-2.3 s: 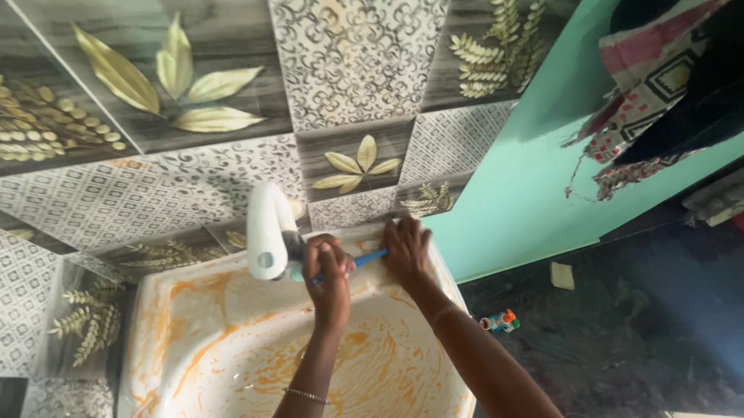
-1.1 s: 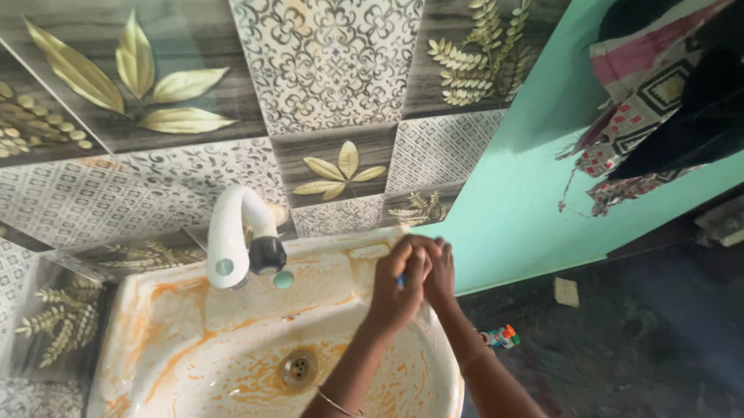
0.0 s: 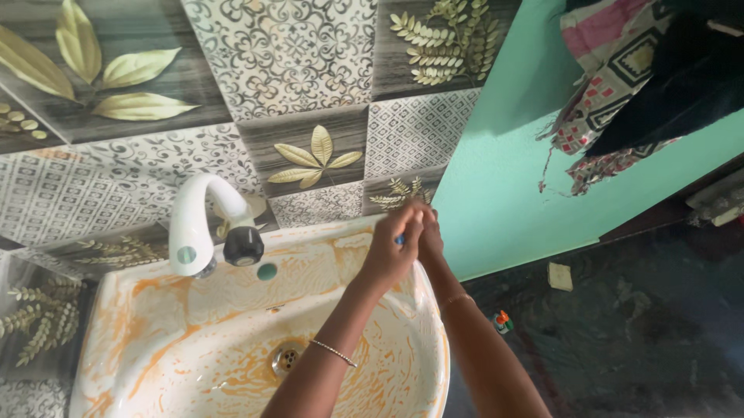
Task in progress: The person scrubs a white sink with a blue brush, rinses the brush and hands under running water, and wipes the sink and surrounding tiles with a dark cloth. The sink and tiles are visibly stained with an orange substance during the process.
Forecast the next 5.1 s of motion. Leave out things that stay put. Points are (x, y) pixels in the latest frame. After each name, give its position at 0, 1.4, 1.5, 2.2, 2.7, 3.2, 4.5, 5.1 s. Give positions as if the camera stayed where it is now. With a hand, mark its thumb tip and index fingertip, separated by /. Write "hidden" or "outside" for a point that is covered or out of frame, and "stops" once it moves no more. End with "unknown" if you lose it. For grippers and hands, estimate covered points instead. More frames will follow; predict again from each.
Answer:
blue scrub brush: (402, 240) (427, 362) (425, 397) outside outside outside outside (172, 390)
left hand: (418, 215)/(426, 218) (405, 317)/(417, 326) (398, 350)/(411, 357) outside outside outside outside (116, 413)/(133, 404)
right hand: (403, 227)/(421, 212) (435, 366)/(463, 356) (436, 403)/(464, 391) outside outside outside outside outside

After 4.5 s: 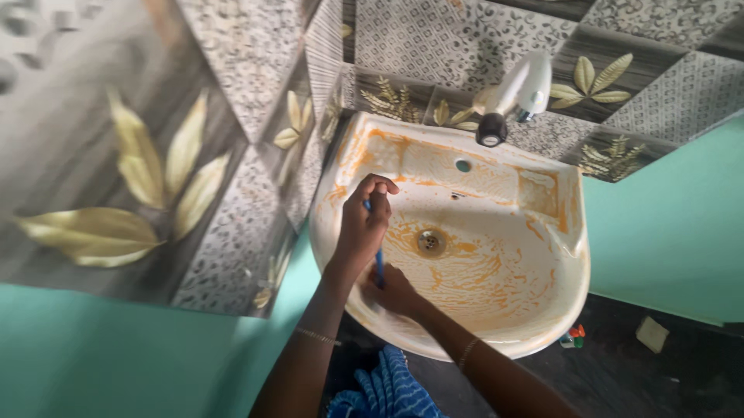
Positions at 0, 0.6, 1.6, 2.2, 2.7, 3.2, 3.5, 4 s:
blue scrub brush: (379, 258) (376, 206) (420, 258) (396, 236) (414, 198) (384, 147) (377, 250) (374, 246)
left hand: (382, 190)/(393, 198) (392, 184)/(399, 187) (410, 218)/(418, 223) (410, 180)/(417, 188) (426, 178)/(430, 183) (394, 136)/(401, 138) (383, 180)/(390, 188) (403, 179)/(409, 187)
right hand: (366, 287)/(374, 286) (338, 288)/(338, 284) (433, 267)/(436, 252) (385, 251)/(391, 245) (338, 264)/(340, 269) (323, 239)/(326, 247) (373, 295)/(377, 301) (343, 288)/(348, 288)

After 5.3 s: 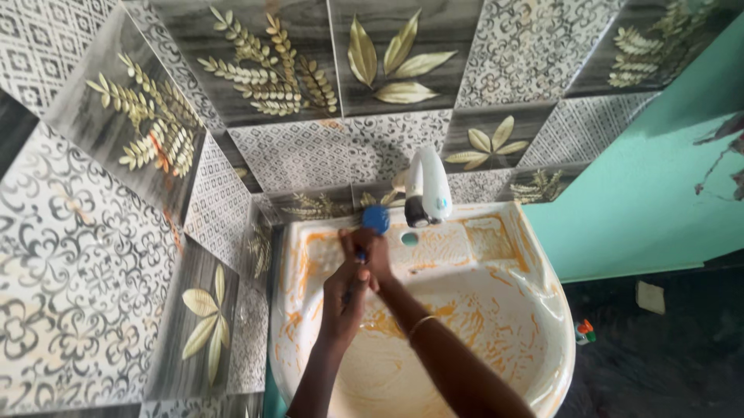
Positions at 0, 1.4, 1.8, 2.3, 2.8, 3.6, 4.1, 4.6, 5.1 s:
blue scrub brush: (364, 252) (293, 255) (309, 245) (383, 252) (422, 249) (485, 246) (497, 228) (470, 243) (474, 266)
left hand: (363, 271)/(367, 287) (255, 259)/(276, 287) (240, 241)/(273, 264) (318, 217)/(342, 242) (403, 254)/(417, 280) (460, 230)/(466, 258) (484, 218)/(482, 247) (499, 261)/(480, 279) (446, 254)/(452, 285)
right hand: (336, 246)/(351, 252) (271, 247)/(290, 257) (301, 238)/(310, 248) (383, 254)/(378, 250) (406, 240)/(407, 231) (462, 218)/(475, 239) (474, 215)/(486, 233) (440, 219)/(450, 236) (454, 248)/(466, 263)

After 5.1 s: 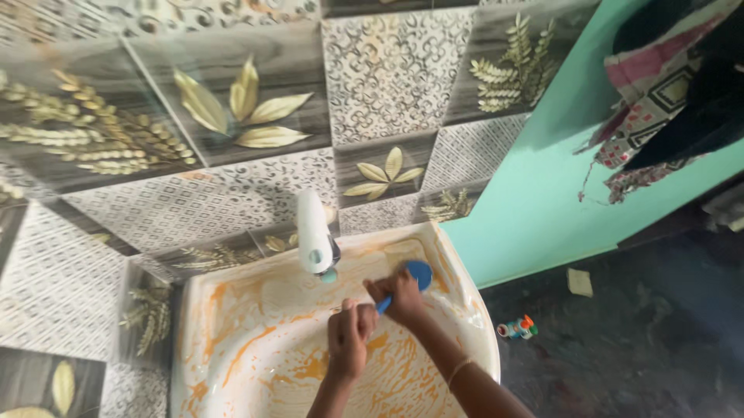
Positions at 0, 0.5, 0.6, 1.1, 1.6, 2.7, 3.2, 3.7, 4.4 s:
blue scrub brush: (385, 303) (345, 312) (331, 306) (299, 337) (249, 338) hidden outside outside (301, 379)
left hand: (349, 299)/(359, 331) (293, 304)/(309, 337) (277, 320)/(297, 349) (241, 347)/(262, 380) (174, 357)/(204, 387) (99, 373)/(138, 398) (207, 404)/outside (296, 382)/(317, 410) (286, 317)/(300, 346)
right hand: (369, 284)/(383, 297) (331, 290)/(346, 297) (321, 295)/(337, 302) (281, 312)/(304, 319) (245, 321)/(261, 326) (177, 370)/(173, 351) outside outside (361, 285)/(342, 302)

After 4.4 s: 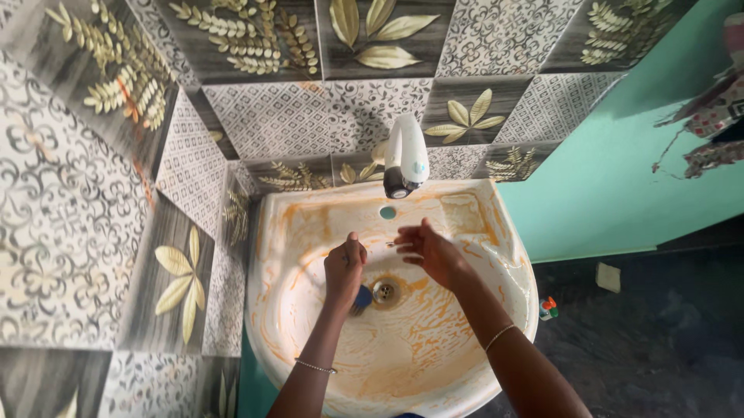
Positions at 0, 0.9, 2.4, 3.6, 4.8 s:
blue scrub brush: (360, 293) (367, 281) (360, 219) (364, 279) (328, 234)
left hand: (354, 236)/(361, 265) (375, 214)/(379, 241) (368, 197)/(372, 214) (400, 250)/(384, 229) (377, 229)/(378, 230)
right hand: (424, 220)/(401, 234) (382, 184)/(402, 195) (392, 223)/(383, 223) (404, 232)/(393, 231) (390, 228)/(381, 241)

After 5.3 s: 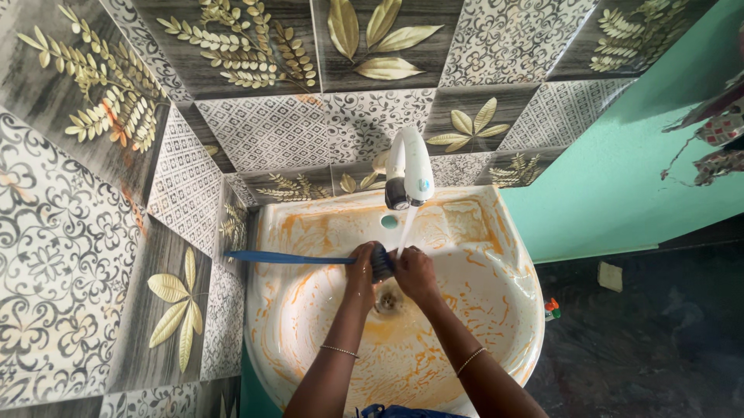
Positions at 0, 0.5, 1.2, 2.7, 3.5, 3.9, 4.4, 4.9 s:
blue scrub brush: (312, 260) (340, 245) (338, 245) (340, 244) (336, 248) (334, 245) stops
left hand: (370, 245)/(374, 245) (396, 247)/(402, 249) (405, 248)/(399, 250) (404, 247)/(398, 251) (397, 245)/(395, 253) (395, 242)/(393, 252) (391, 241)/(392, 252) (394, 239)/(400, 238)
right hand: (395, 255)/(396, 258) (417, 250)/(408, 247) (422, 239)/(422, 239) (400, 184)/(397, 189) (410, 197)/(392, 205) (401, 188)/(393, 202) (388, 214)/(385, 219) (384, 234)/(389, 232)

